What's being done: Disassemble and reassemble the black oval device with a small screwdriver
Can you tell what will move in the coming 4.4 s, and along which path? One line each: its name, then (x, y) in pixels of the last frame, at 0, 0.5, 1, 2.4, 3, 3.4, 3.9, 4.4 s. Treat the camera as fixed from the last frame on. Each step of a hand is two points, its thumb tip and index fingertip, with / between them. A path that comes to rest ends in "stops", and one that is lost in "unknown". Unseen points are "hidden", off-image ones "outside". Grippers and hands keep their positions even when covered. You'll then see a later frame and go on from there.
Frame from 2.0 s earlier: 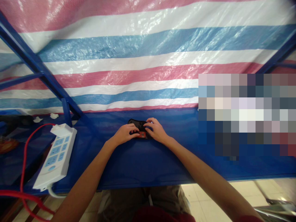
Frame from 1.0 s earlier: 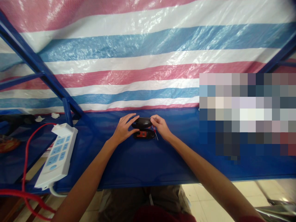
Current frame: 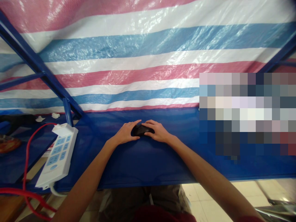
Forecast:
black mouse base with orange circuit board: (142, 135) (142, 135) (142, 135) (141, 135) (142, 124) (142, 128) stops
left hand: (139, 137)/(141, 121) (139, 137)/(141, 121) (139, 137)/(141, 121) (139, 136)/(141, 122) (136, 126)/(139, 123) (142, 136)/(143, 123) stops
right hand: (145, 133)/(142, 125) (145, 134)/(141, 126) (145, 134)/(141, 126) (145, 133)/(141, 126) (146, 128)/(145, 122) (145, 128)/(145, 127) (146, 126)/(146, 127) (152, 124)/(152, 118)

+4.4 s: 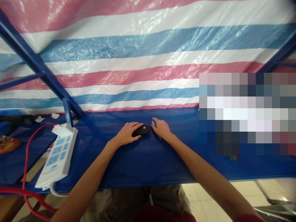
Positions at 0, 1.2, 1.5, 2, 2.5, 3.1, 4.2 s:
small screwdriver with red and clear handle: (156, 129) (152, 120) (151, 121) (150, 121) (149, 123) (148, 122) (155, 118)
left hand: (140, 136)/(143, 124) (142, 131)/(143, 127) (141, 129)/(141, 128) (141, 129)/(139, 129) (141, 130)/(139, 130) (141, 131)/(139, 130) (142, 135)/(146, 127)
right hand: (152, 124)/(152, 118) (156, 116)/(159, 111) (155, 118)/(158, 113) (153, 120)/(157, 115) (151, 123)/(153, 116) (151, 123)/(151, 113) (157, 119)/(160, 109)

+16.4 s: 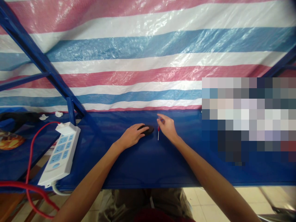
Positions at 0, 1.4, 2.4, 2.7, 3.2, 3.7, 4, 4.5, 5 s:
small screwdriver with red and clear handle: (159, 128) (158, 141) stops
left hand: (144, 134)/(149, 128) (140, 129)/(143, 126) (139, 131)/(141, 130) (139, 129)/(141, 129) (139, 130)/(140, 129) stops
right hand: (159, 119)/(157, 114) (149, 132)/(147, 125) (148, 131)/(146, 128) stops

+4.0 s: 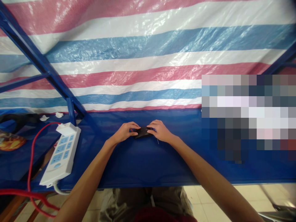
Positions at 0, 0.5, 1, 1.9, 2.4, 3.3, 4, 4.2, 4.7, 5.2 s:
small screwdriver with red and clear handle: (157, 140) (157, 140) (157, 140) (157, 140) (157, 140) (158, 120) (156, 120) (155, 119) (155, 119) (160, 133)
left hand: (139, 133)/(142, 129) (138, 132)/(141, 130) (139, 132)/(141, 130) (141, 133)/(142, 126) (145, 135)/(146, 126) (144, 136)/(148, 128) (145, 136)/(148, 128) (145, 136)/(148, 128) (145, 136)/(148, 128) (142, 133)/(144, 124)
right hand: (147, 131)/(146, 128) (147, 131)/(146, 127) (148, 131)/(147, 127) (147, 133)/(146, 126) (150, 125)/(147, 122) (161, 117)/(164, 109) (155, 121)/(155, 113) (155, 121)/(155, 111) (158, 120)/(157, 109) (156, 123)/(155, 120)

